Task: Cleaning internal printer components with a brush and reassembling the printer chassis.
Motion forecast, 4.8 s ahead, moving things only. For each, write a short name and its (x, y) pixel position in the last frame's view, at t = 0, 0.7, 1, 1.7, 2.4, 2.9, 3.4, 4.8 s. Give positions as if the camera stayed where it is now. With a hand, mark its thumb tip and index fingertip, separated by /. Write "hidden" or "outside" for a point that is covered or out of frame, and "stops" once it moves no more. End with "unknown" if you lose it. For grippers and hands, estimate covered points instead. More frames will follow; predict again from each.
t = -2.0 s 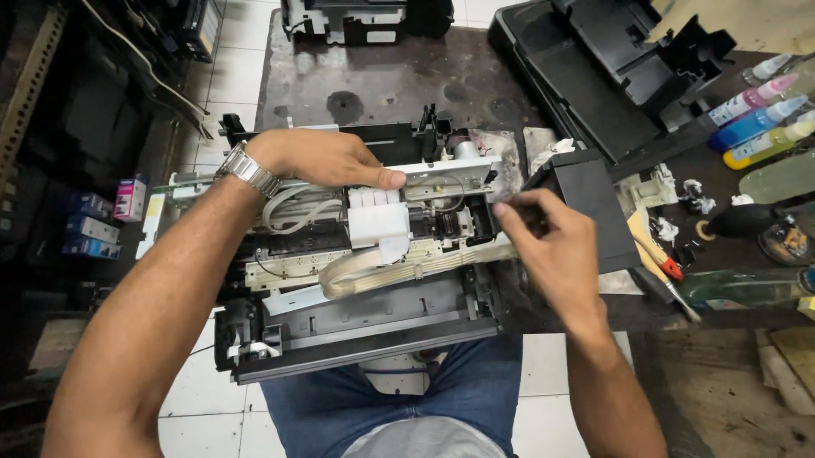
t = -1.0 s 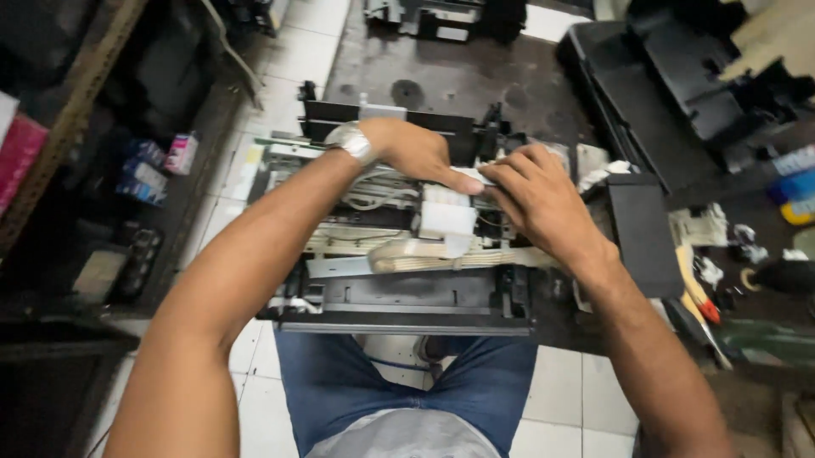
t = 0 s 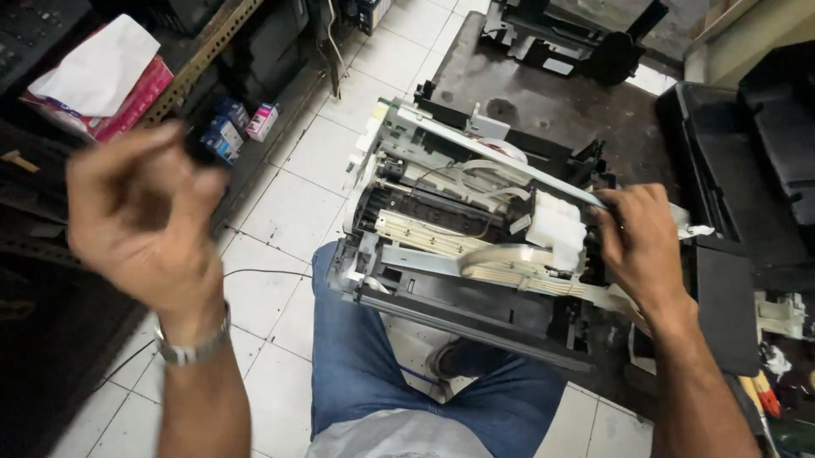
left hand: (230, 156)/(189, 132) (252, 177)/(296, 147) (240, 301)/(271, 239) (234, 311)/(302, 350) (240, 303)/(266, 314) (132, 162)/(137, 106) (212, 286)/(170, 265) (332, 423)/(338, 430)
right hand: (595, 211)/(600, 197) (599, 211)/(601, 198) (593, 211)/(598, 200) (576, 214)/(579, 199) (650, 221)/(620, 239) (226, 342)/(106, 262) (448, 83)/(448, 51) (437, 389)/(443, 394)

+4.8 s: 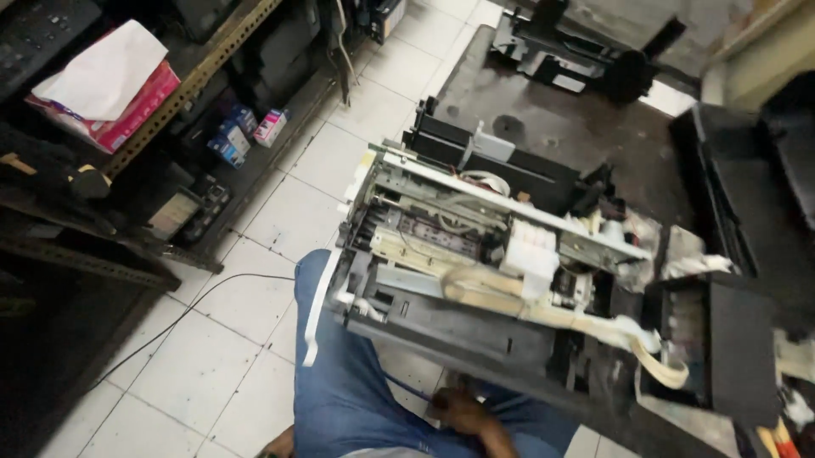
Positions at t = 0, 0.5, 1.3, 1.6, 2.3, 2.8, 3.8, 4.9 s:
open printer chassis: (481, 258) (481, 258) (481, 258) (481, 258) (461, 246) (464, 245) (465, 241) (473, 240)
left hand: (320, 434)/(326, 441) (328, 406)/(331, 405) (253, 197)/(255, 211) (335, 170)/(331, 164) (328, 177)/(320, 175) (338, 172)/(329, 174) (333, 171)/(326, 170) (343, 160)/(341, 160)

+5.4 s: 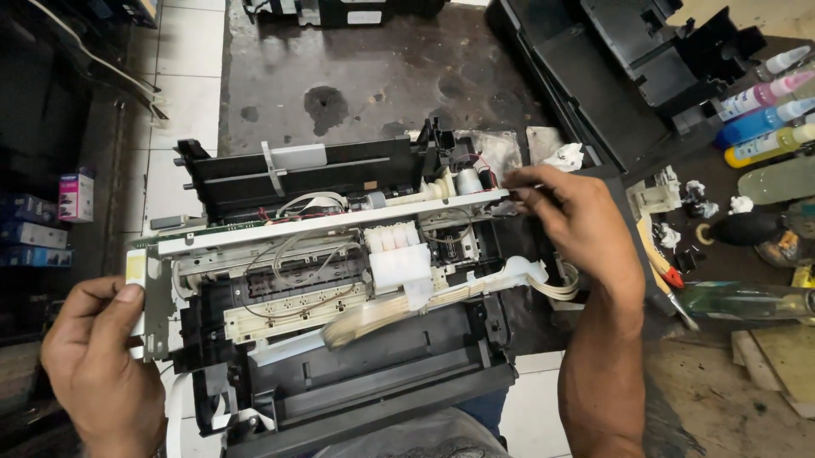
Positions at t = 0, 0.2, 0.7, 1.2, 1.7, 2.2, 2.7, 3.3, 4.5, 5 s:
left hand: (130, 289)/(130, 288) (132, 291)/(133, 289) (133, 290)/(139, 288) (142, 287)/(143, 281) (139, 286)/(164, 291) (136, 282)/(160, 294) (139, 281)/(164, 289) (148, 286)/(168, 291) (155, 314)/(152, 305) (156, 308)/(150, 309)
right hand: (523, 193)/(508, 178) (520, 191)/(510, 173) (505, 201)/(499, 182) (497, 201)/(501, 188) (489, 209)/(497, 188) (492, 205)/(497, 184) (504, 196)/(508, 178) (497, 206)/(500, 187) (512, 199)/(513, 191) (508, 190)/(513, 188)

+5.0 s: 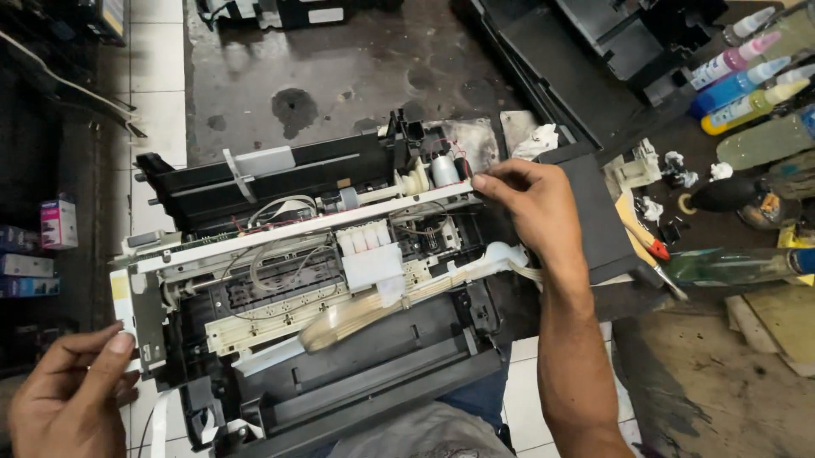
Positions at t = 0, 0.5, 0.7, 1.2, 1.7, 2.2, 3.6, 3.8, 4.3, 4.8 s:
left hand: (125, 332)/(120, 334) (38, 360)/(47, 335) (7, 402)/(38, 371) (174, 420)/(133, 407) (273, 380)/(223, 379) (264, 385)/(219, 381) (77, 373)/(145, 319) (84, 368)/(149, 315) (105, 389)/(104, 363) (119, 375)/(123, 359)
right hand: (474, 180)/(479, 177) (518, 205)/(512, 212) (542, 252)/(523, 274) (501, 301)/(501, 326) (457, 317)/(465, 327) (441, 328)/(447, 338) (318, 440)/(305, 407) outside/(306, 419) (357, 438)/(355, 399) (359, 443)/(354, 405)

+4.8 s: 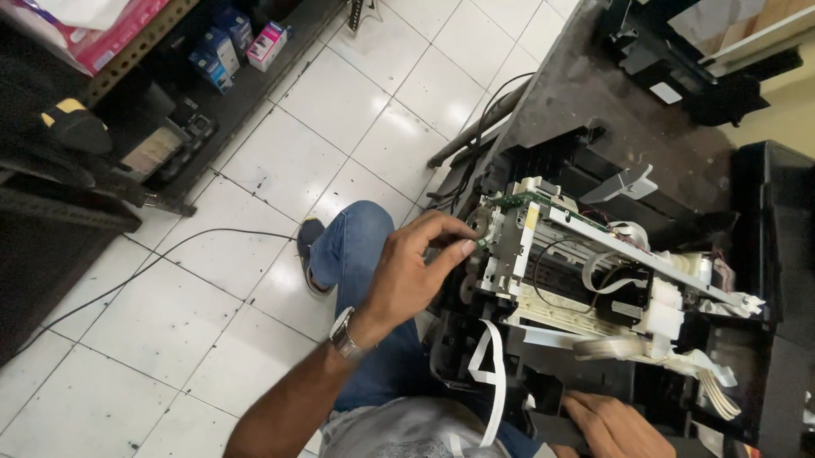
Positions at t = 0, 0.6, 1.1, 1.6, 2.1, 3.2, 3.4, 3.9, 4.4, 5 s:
left hand: (469, 246)/(473, 236) (458, 236)/(459, 222) (472, 252)/(472, 237) (491, 264)/(488, 252) (468, 286)/(488, 267) (520, 272)/(487, 266) (513, 269)/(478, 269) (487, 266)/(477, 260) (464, 274)/(458, 244) (457, 247)/(459, 227)
right hand: (553, 430)/(559, 397) (540, 441)/(543, 394) (569, 450)/(548, 406) (607, 455)/(598, 439) outside outside outside outside (627, 429)/(628, 439) (600, 376)/(599, 392)

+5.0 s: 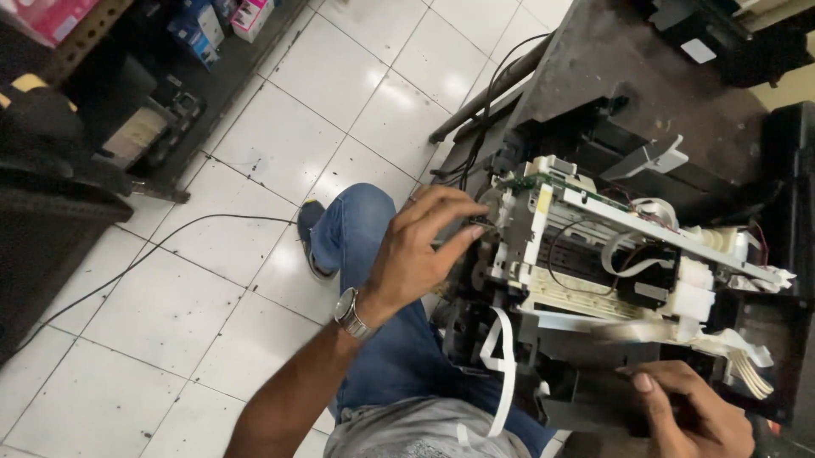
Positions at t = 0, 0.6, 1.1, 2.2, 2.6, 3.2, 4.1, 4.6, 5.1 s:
left hand: (479, 233)/(482, 210) (475, 224)/(473, 205) (475, 234)/(485, 236) (460, 231)/(485, 230) (462, 233)/(486, 230) (459, 236)/(491, 226) (464, 240)/(496, 231) (479, 256)/(503, 239) (530, 289)/(520, 248)
right hand: (638, 368)/(637, 385) (640, 370)/(637, 372) (644, 377)/(639, 372) (640, 375)/(631, 374) (646, 403)/(637, 389) (640, 403)/(639, 402) (634, 380)/(627, 378) (693, 434)/(677, 433) outside

